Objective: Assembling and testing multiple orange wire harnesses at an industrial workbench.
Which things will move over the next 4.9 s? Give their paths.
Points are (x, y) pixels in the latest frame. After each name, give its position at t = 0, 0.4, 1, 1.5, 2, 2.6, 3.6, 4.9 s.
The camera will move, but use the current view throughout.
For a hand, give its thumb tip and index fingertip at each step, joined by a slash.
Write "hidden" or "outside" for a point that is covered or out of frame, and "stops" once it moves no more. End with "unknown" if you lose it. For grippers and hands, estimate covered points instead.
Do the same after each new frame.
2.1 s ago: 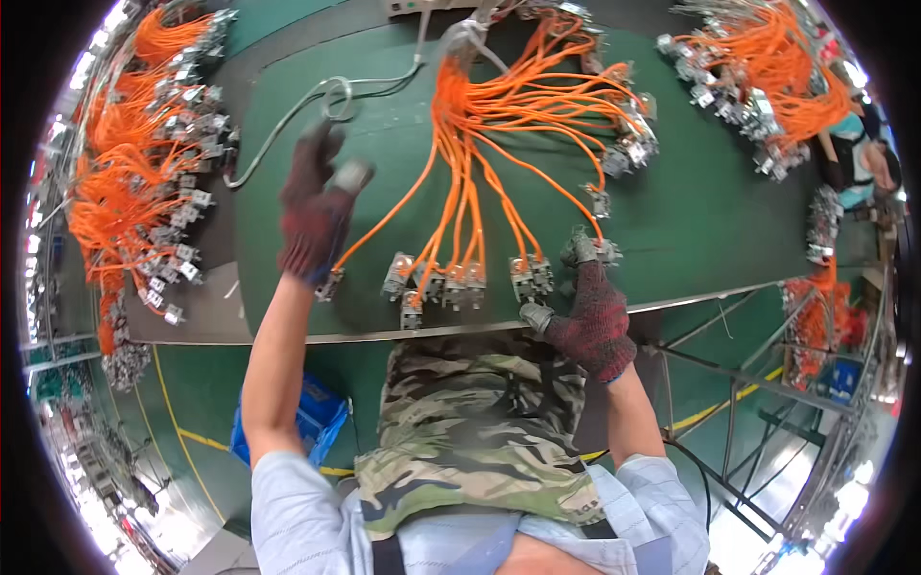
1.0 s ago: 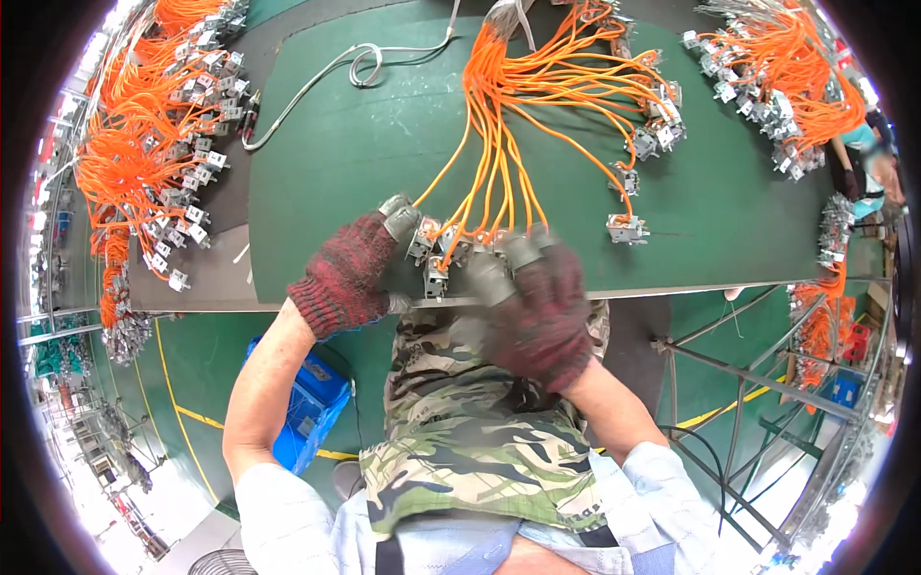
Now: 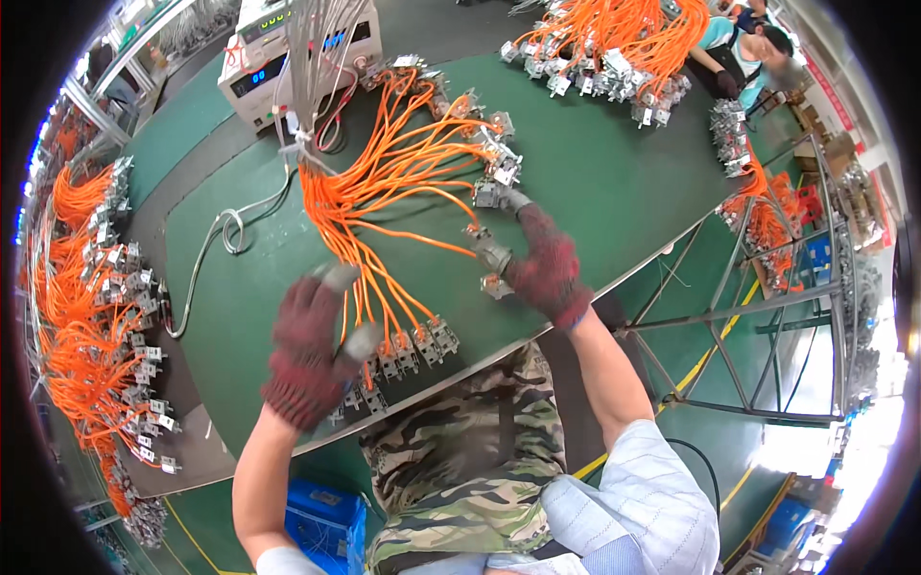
tied bundle of orange wire harnesses: (353, 216) (355, 201) (360, 192) (354, 194) (361, 183) (363, 200) (358, 208) (352, 203)
left hand: (374, 328)/(352, 274) (454, 261)/(456, 231) (486, 259)/(472, 228) (478, 274)/(466, 260) (461, 152)/(451, 120) (474, 195)/(471, 179) (467, 263)/(470, 231) (473, 155)/(471, 159)
right hand: (487, 257)/(497, 201) (487, 296)/(478, 280) (506, 191)/(507, 146) (506, 213)/(494, 193) (509, 188)/(521, 146) (522, 291)/(514, 253) (529, 237)/(527, 227) (500, 216)/(486, 192)

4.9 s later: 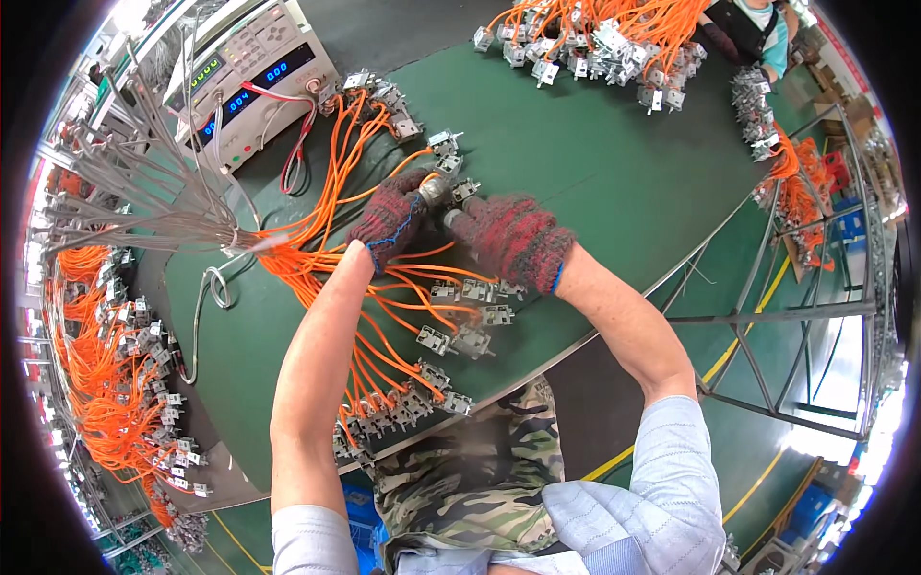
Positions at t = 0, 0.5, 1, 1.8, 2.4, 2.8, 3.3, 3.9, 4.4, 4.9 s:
tied bundle of orange wire harnesses: (317, 256) (316, 274) (315, 264) (345, 269) (317, 268) (318, 262) (307, 260) (308, 258) (353, 273) (350, 275)
left hand: (441, 181)/(444, 181) (458, 232)/(463, 231) (459, 241)/(457, 244) (371, 146)/(358, 132) (412, 207)/(405, 201) (418, 198)/(406, 199) (397, 146)/(369, 121) (406, 140)/(396, 136) (349, 139)/(331, 128) (348, 159)/(343, 166)
right hand: (480, 245)/(462, 220) (473, 309)/(455, 273) (488, 247)/(473, 214) (457, 224)/(454, 207) (467, 231)/(487, 175) (489, 229)/(473, 173) (440, 141)/(445, 87) (431, 132)/(420, 98) (447, 162)/(466, 146) (441, 158)/(462, 147)

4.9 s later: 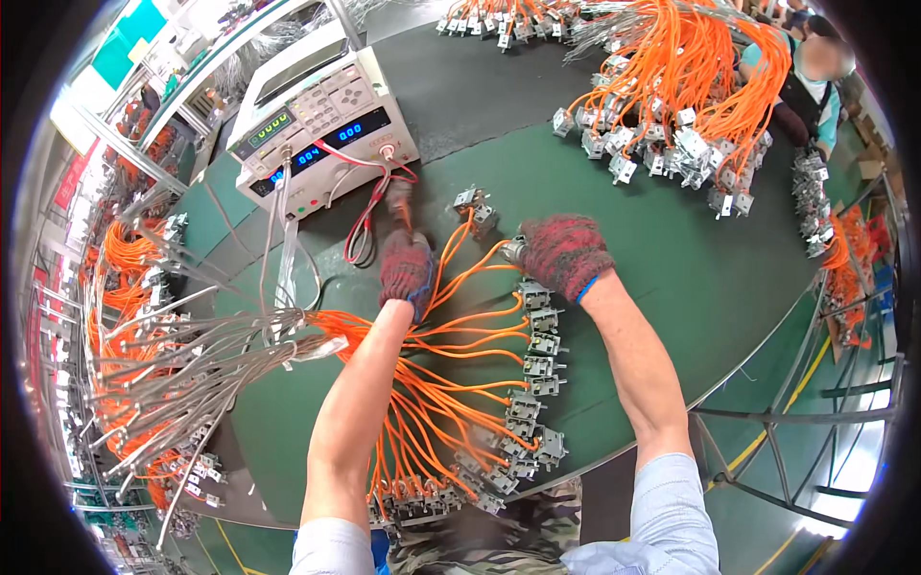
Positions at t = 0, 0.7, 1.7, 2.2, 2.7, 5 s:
tied bundle of orange wire harnesses: (406, 352) (410, 360) (388, 396) (391, 366) (421, 332) (365, 537)
grey test lead with probe: (312, 280) (312, 280) (312, 280) (312, 280) (307, 310) (367, 483)
left hand: (416, 234)/(410, 239) (458, 261)/(460, 244) (425, 342)/(421, 325) (362, 343)/(367, 331) (283, 314)/(281, 291) outside
right hand: (511, 253)/(533, 240) (465, 221)/(464, 206) (543, 349)/(567, 343) (563, 323)/(590, 316) (588, 328)/(605, 322) (429, 530)/(411, 509)

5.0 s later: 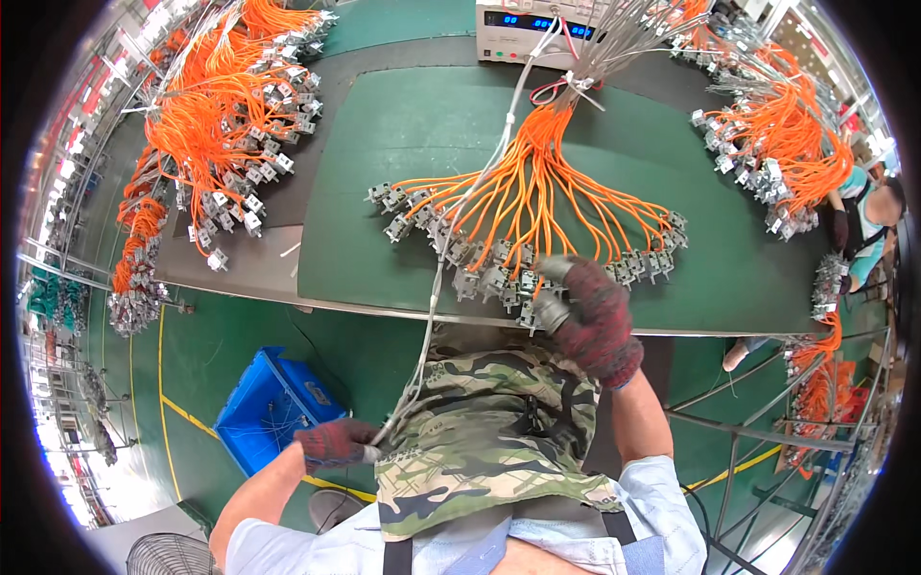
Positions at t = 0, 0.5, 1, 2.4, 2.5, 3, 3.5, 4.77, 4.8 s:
tied bundle of orange wire harnesses: (532, 172) (532, 172) (532, 172) (553, 153) stops
grey test lead with probe: (437, 280) (585, 189) (632, 198) (663, 167) (662, 168) (664, 174) (663, 175) (663, 187) (664, 187)
left hand: (376, 457)/(385, 443) (609, 213)/(603, 193) (626, 162)/(628, 163) (652, 226)/(650, 220) stops
right hand: (545, 304)/(547, 269) (491, 355)/(489, 288) (650, 325)/(644, 275) (687, 205)/(689, 197) (685, 205)/(686, 198) (696, 224)/(702, 219) (684, 231)/(691, 223) (681, 258)/(688, 260) (682, 258)/(689, 261)

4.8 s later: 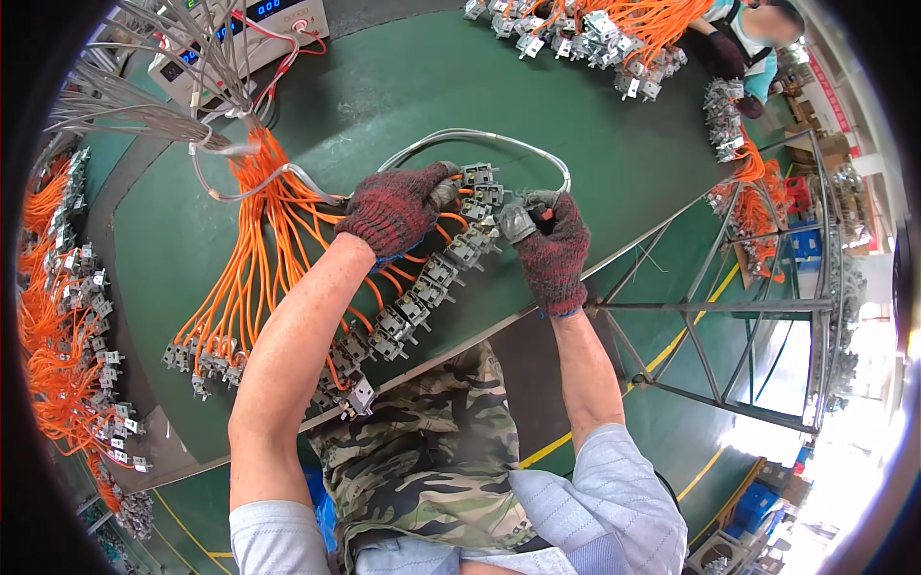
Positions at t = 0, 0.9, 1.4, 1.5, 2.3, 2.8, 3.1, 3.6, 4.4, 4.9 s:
tied bundle of orange wire harnesses: (276, 208) (280, 211) (278, 213) (275, 213) (279, 215) (282, 219) (282, 218) (286, 221) (279, 252) (289, 245)
grey test lead with probe: (443, 134) (433, 142) (426, 144) (424, 145) (421, 152) (416, 157) (423, 163) (432, 162) (405, 184) (409, 182)
left hand: (452, 190)/(452, 173) (456, 190)/(454, 172) (457, 189)/(451, 172) (457, 189)/(451, 172) (454, 186)/(452, 171) (456, 191)/(452, 172) (461, 189)/(455, 170) (462, 190)/(459, 170) (199, 295)/(183, 263) (226, 364)/(189, 310)
right hand: (512, 211)/(525, 206) (468, 243)/(487, 233) (457, 262)/(477, 249) (452, 266)/(470, 253) (438, 287)/(459, 276) (415, 298)/(439, 284) (418, 311)/(438, 296) (417, 328)/(436, 310) (384, 346)/(401, 321) (392, 332)/(411, 316)

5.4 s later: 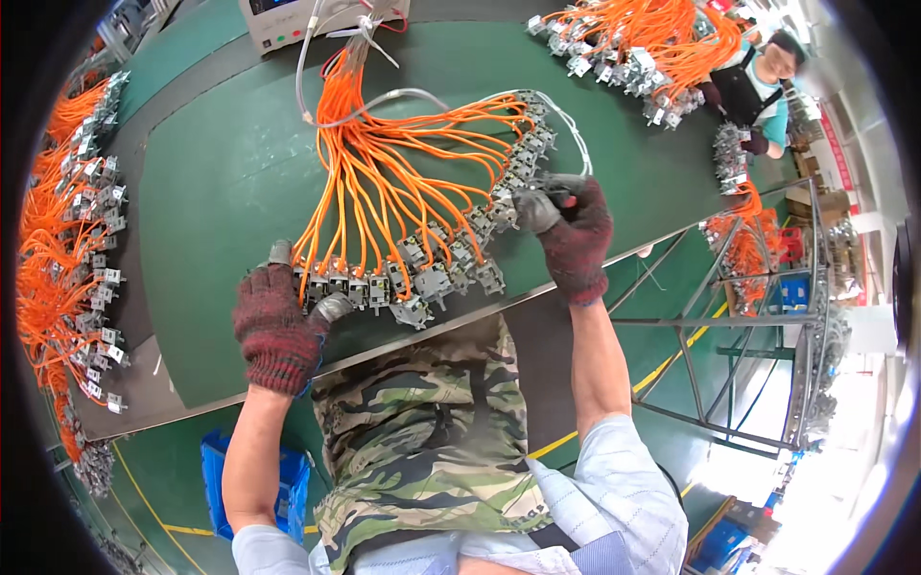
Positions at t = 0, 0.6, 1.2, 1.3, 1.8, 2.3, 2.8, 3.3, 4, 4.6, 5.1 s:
right hand: (524, 195)/(543, 184) (496, 216)/(512, 207) (488, 237)/(502, 224) (487, 236)/(500, 223) (475, 248)/(488, 227) (486, 233)/(501, 218) (483, 241)/(494, 224) (476, 256)/(485, 236) (491, 235)/(503, 220) (485, 239)/(496, 222) (539, 273)/(554, 260)

